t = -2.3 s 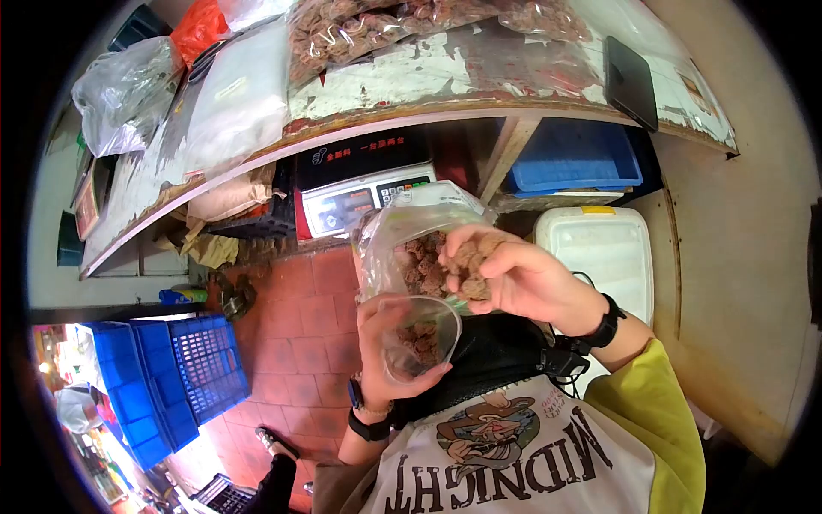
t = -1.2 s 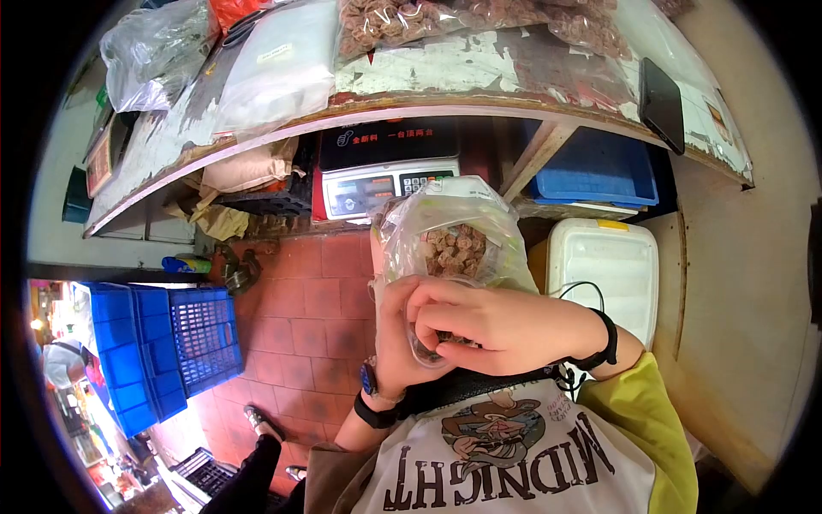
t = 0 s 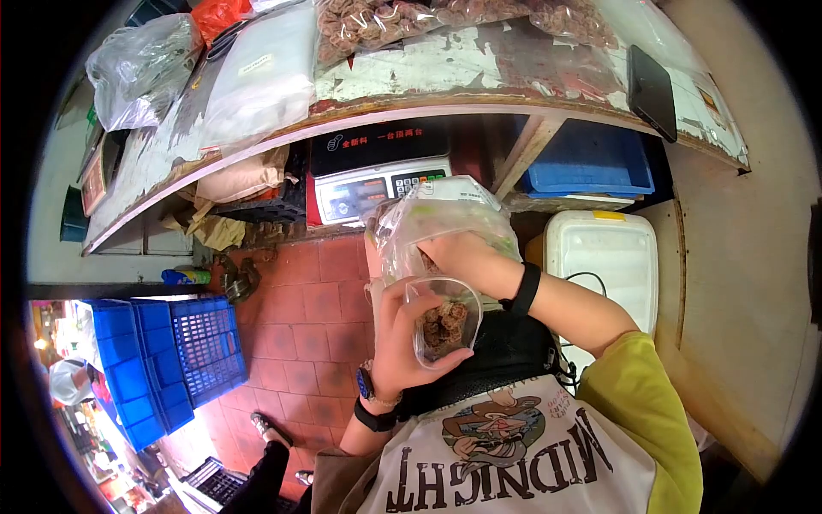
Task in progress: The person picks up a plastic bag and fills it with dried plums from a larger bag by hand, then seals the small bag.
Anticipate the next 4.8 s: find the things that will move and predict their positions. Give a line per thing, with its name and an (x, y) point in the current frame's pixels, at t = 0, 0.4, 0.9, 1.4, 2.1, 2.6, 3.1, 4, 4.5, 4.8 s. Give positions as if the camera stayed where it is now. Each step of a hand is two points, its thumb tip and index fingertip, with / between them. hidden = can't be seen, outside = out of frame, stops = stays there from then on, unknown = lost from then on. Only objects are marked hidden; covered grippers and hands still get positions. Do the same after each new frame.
handful of dried plums: hidden hidden hidden hidden hidden (446, 255) (491, 271) (450, 322) stops
left hand: (466, 347)/(437, 297) (467, 348)/(439, 297) (467, 350)/(439, 300) (468, 350)/(440, 299) (469, 348)/(442, 297) (469, 346)/(442, 296) (468, 348)/(436, 292) (464, 340)/(410, 287) (469, 341)/(417, 283) (470, 343)/(424, 285)
right hand: (427, 251)/(411, 235) (420, 256)/(415, 253) (419, 258)/(415, 253) (423, 261)/(417, 248) (415, 245)/(411, 239) (433, 222)/(423, 224) (478, 262)/(473, 244) (449, 335)/(428, 291) stops

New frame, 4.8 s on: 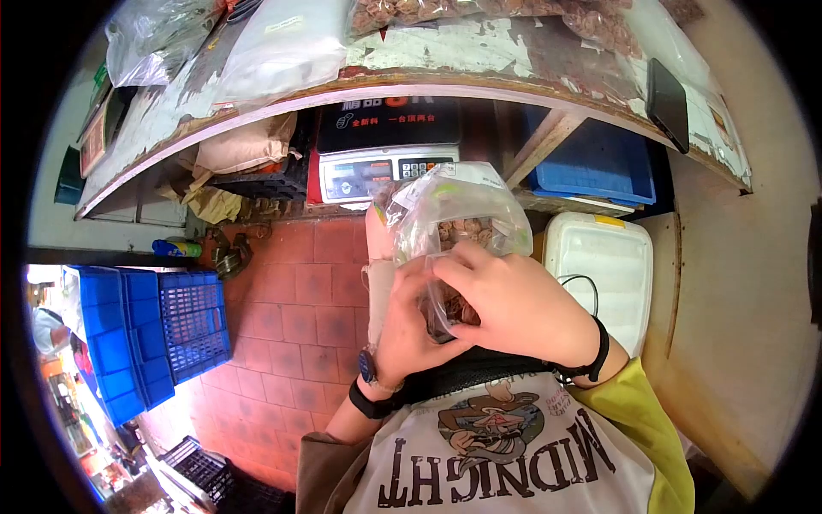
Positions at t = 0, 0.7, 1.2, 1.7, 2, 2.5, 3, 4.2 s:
small clear zip bag: (450, 305) (462, 305) (452, 316) (436, 332) (452, 305) (453, 319) (402, 336) (433, 320)
handful of dried plums: (461, 308) (485, 291) hidden hidden hidden hidden hidden hidden
left hand: (475, 330)/(437, 265) (476, 335)/(450, 268) (471, 341)/(456, 295) (421, 314)/(427, 281) (414, 302)/(418, 286) (392, 308)/(383, 309) (319, 333)/(314, 341) (373, 311)/(369, 302)
right hand: (460, 313)/(444, 271) (467, 252)/(463, 236) (476, 248)/(459, 257) (457, 282)/(449, 315) (442, 375)/(448, 363) (518, 339)/(512, 334) (478, 356)/(461, 352) (449, 262)/(430, 233)

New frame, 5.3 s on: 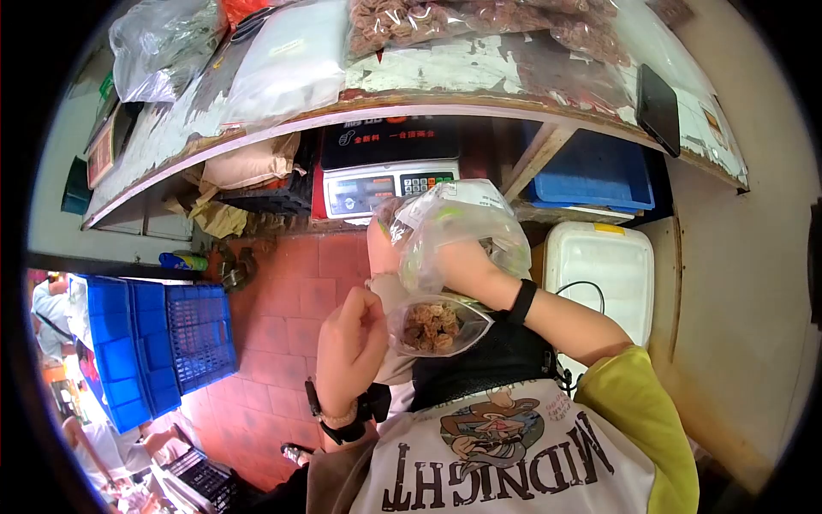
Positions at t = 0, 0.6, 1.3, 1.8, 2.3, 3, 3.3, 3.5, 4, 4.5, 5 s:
handful of dried plums: hidden (458, 263) (455, 260) (469, 267) (499, 283) (425, 327) (429, 329) (432, 334) hidden hidden hidden
left hand: (377, 318)/(375, 310) (382, 326)/(384, 319) (383, 326)/(385, 315) (394, 329)/(406, 323) (397, 333)/(404, 306) (401, 337)/(403, 286) (408, 342)/(425, 291) (407, 342)/(429, 290) (400, 337)/(409, 293) (372, 345)/(372, 320) (366, 337)/(371, 311)
right hand: (428, 253)/(427, 240) (447, 209)/(435, 210) (446, 214)/(437, 216) (469, 226)/(454, 237) (502, 251)/(474, 255) (410, 342)/(410, 320) (426, 339)/(422, 315) (430, 343)/(431, 322) (416, 316)/(404, 287) (506, 293)/(493, 278) (456, 284)/(443, 253)

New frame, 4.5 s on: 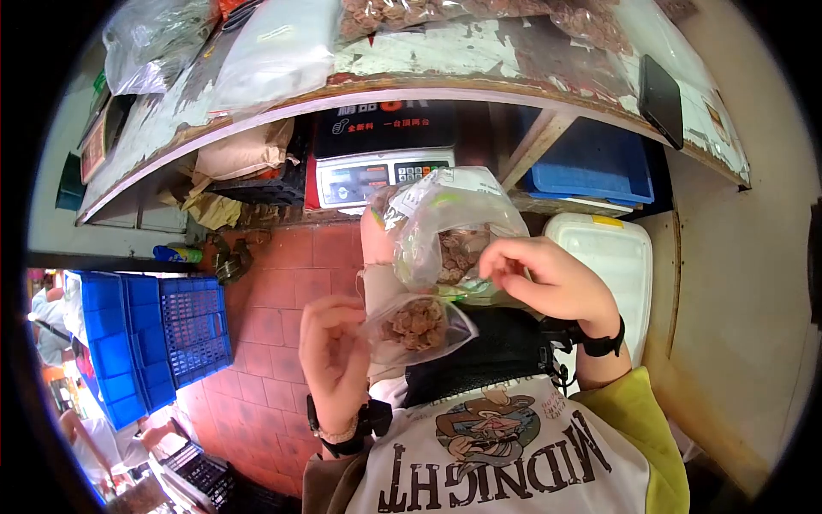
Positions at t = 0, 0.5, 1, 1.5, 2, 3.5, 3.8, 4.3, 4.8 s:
handful of dried plums: hidden hidden hidden hidden hidden (465, 248) (506, 272) (410, 330) hidden
left hand: (362, 339)/(362, 313) (356, 331)/(361, 303) (353, 318)/(360, 300) (361, 314)/(371, 296) (361, 319)/(371, 298) (362, 317)/(370, 299) (369, 315)/(375, 305) (373, 309)/(365, 291) (371, 302)/(365, 284)
right hand: (501, 286)/(489, 270) (450, 275)/(437, 243) (435, 251)/(426, 240) (441, 268)/(431, 255) (437, 261)/(427, 251) (457, 218)/(444, 219) (492, 250)/(486, 254) (409, 346)/(393, 315) (439, 338)/(402, 301)

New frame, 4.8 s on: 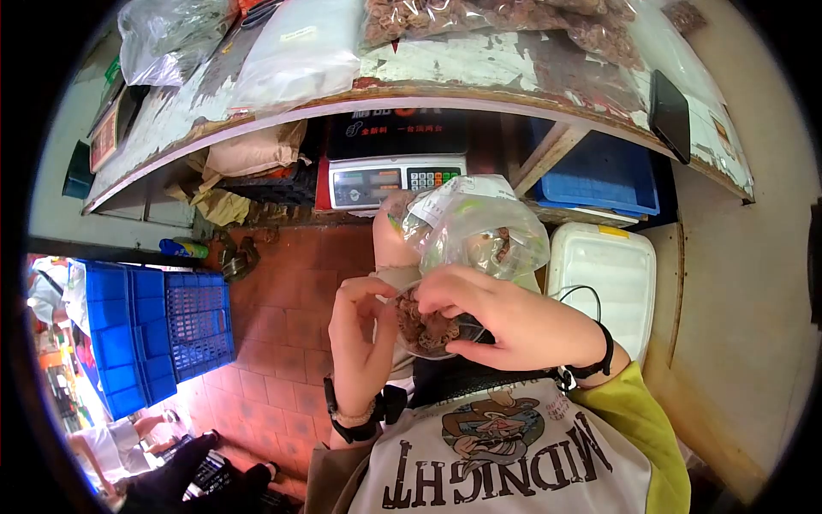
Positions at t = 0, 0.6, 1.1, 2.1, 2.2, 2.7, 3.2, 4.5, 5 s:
handful of dried plums: hidden hidden hidden hidden hidden hidden hidden (480, 262) (514, 275)
right hand: (454, 340)/(421, 302) (455, 245)/(450, 229) (424, 254)/(427, 237) (463, 263)/(447, 244) (465, 267)/(448, 246) (442, 250)/(438, 237) (444, 261)/(438, 247) (477, 219)/(458, 218) (518, 243)/(504, 243)

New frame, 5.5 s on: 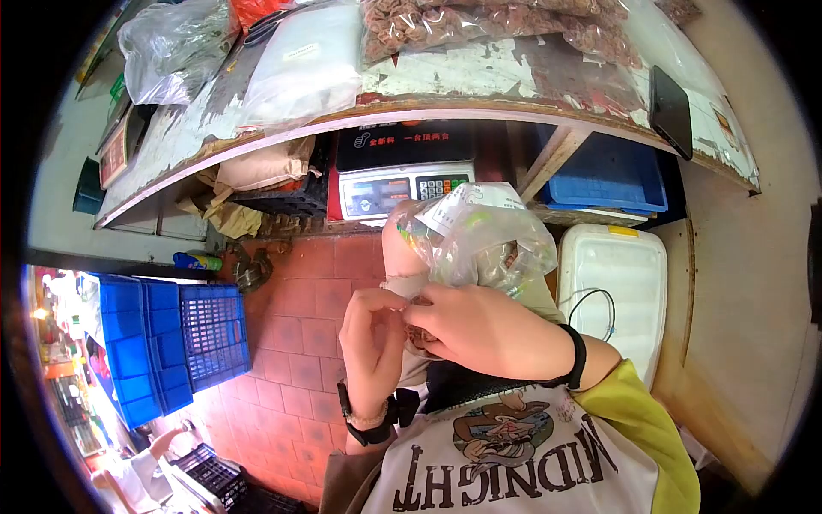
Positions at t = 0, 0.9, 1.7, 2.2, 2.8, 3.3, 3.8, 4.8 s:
left hand: (394, 314)/(396, 303) (391, 314)/(389, 311) (382, 321)/(378, 319) (390, 326)/(385, 324) (387, 322)/(386, 320) (377, 319)/(375, 316) (366, 315)/(361, 314) (364, 311)/(360, 312)
right hand: (427, 339)/(424, 323) (410, 324)/(399, 289) (450, 358)/(455, 335) (451, 368)/(452, 341) (436, 359)/(427, 324) (458, 316)/(460, 296) (478, 267)/(469, 250) (463, 276)/(460, 272)

